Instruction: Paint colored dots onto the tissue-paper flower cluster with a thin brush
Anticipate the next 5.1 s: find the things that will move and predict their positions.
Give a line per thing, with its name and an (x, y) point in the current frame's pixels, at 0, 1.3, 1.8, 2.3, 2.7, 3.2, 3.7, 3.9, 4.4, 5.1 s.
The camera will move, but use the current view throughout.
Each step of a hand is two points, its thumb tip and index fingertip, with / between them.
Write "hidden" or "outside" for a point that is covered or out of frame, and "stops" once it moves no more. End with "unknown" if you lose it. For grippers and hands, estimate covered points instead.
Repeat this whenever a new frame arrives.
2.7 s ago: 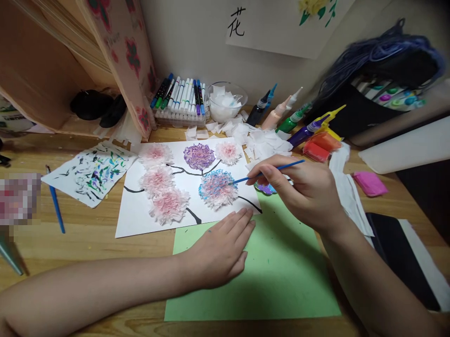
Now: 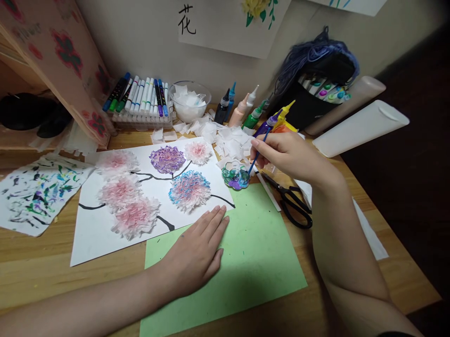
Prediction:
thin blue paintbrush: (261, 148) (262, 148) (261, 148) (242, 161) (228, 173) (232, 169) (229, 170) (236, 165) (232, 170) (287, 145)
right hand: (251, 143)/(259, 163) (253, 141)/(260, 158) (252, 141)/(261, 158) (239, 154)/(231, 172) (223, 169)/(218, 182) (226, 167)/(221, 182) (227, 166)/(221, 180) (228, 163)/(224, 179) (226, 167)/(220, 181) (281, 136)/(265, 161)

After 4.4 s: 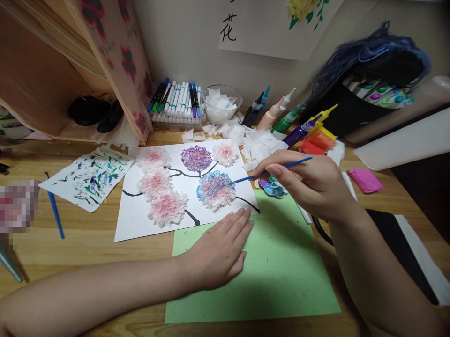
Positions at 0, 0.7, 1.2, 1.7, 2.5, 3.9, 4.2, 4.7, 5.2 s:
thin blue paintbrush: (271, 171) (340, 150) (385, 198) (340, 206) (323, 207) (320, 206) (317, 198) (315, 196) (318, 194)
left hand: (243, 252)/(252, 223) (240, 249)/(252, 223) (239, 244)/(256, 222) stops
right hand: (267, 168)/(256, 182) (335, 140)/(309, 165) (443, 191)/(373, 194) (349, 206)/(328, 206) (323, 209)/(313, 206) (324, 208)/(308, 204) (331, 199)/(308, 196) (331, 196)/(309, 194) (340, 190)/(314, 190)

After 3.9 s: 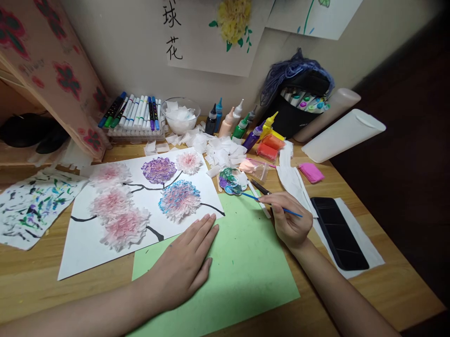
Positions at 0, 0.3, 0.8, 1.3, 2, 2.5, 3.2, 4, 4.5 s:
thin blue paintbrush: (269, 203) (268, 196) (266, 195) (269, 192) (265, 192) (266, 192) (267, 194) (264, 192) (269, 192)
right hand: (272, 205)/(260, 203) (277, 196)/(261, 195) (278, 193)/(262, 193) (283, 187)/(265, 189) (278, 189)/(262, 191) (281, 188)/(264, 188) (280, 189)/(262, 190) (277, 189)/(260, 190) (281, 189)/(263, 189)

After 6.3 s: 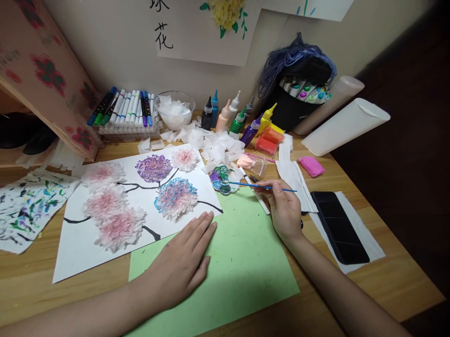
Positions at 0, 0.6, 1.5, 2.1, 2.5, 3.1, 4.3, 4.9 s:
thin blue paintbrush: (260, 186) (235, 206) (234, 205) (237, 206) (239, 207) (254, 198) (313, 204) (345, 208)
left hand: (204, 253)/(218, 227) (205, 259)/(217, 228) (206, 259)/(217, 228) (206, 259)/(217, 228) (207, 260)/(217, 228) (204, 261)/(216, 228) (224, 179)/(225, 168) (241, 173)/(244, 164)
right hand: (274, 183)/(261, 186) (246, 206)/(234, 204) (245, 205)/(235, 203) (248, 207)/(238, 206) (249, 206)/(239, 206) (261, 201)/(250, 200) (318, 216)/(298, 207) (354, 229)/(332, 220)

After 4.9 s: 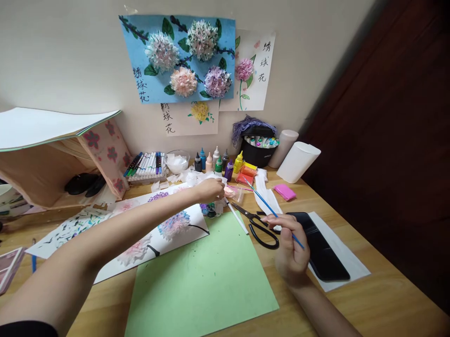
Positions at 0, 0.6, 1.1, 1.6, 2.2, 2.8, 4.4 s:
thin blue paintbrush: (275, 214) (275, 215) (280, 214) (283, 214) (288, 214) (104, 249) (68, 278)
small flower-shaped paint palette: (212, 207) (211, 208) (211, 206) (209, 208) (219, 198) outside (83, 237)
left hand: (225, 202)/(228, 195) (227, 202)/(229, 196) (224, 197)/(227, 191) (229, 208)/(233, 204) (214, 185)/(212, 185) outside (65, 240)/(74, 243)
right hand: (283, 229)/(268, 224) (283, 228)/(268, 222) (287, 229)/(273, 224) (293, 228)/(278, 224) (299, 228)/(285, 224) (115, 272)/(103, 279) (200, 150)/(203, 146)

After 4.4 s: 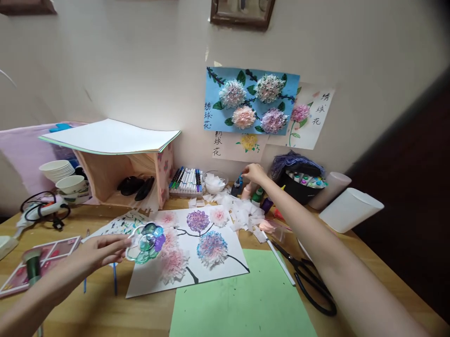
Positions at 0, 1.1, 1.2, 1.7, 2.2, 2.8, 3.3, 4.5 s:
small flower-shaped paint palette: (146, 242) (83, 295) (86, 295) (64, 312) stops
blue paint squeeze bottle: (239, 183) (170, 190) (134, 217) (58, 271) (45, 266) (84, 254) (83, 256) (86, 257)
left hand: (135, 242)/(134, 245) (69, 293)/(74, 298) (72, 294)/(78, 293) (52, 260)/(80, 276) (41, 250)/(50, 231) (86, 259)/(87, 246) (88, 262)/(83, 252) (92, 265)/(83, 258)
right hand: (240, 174)/(242, 170) (188, 184)/(185, 176) (154, 206)/(154, 199) (45, 292)/(24, 307) (80, 263)/(75, 254) (69, 271)/(75, 261) (86, 263)/(86, 261) (83, 264)/(87, 267)

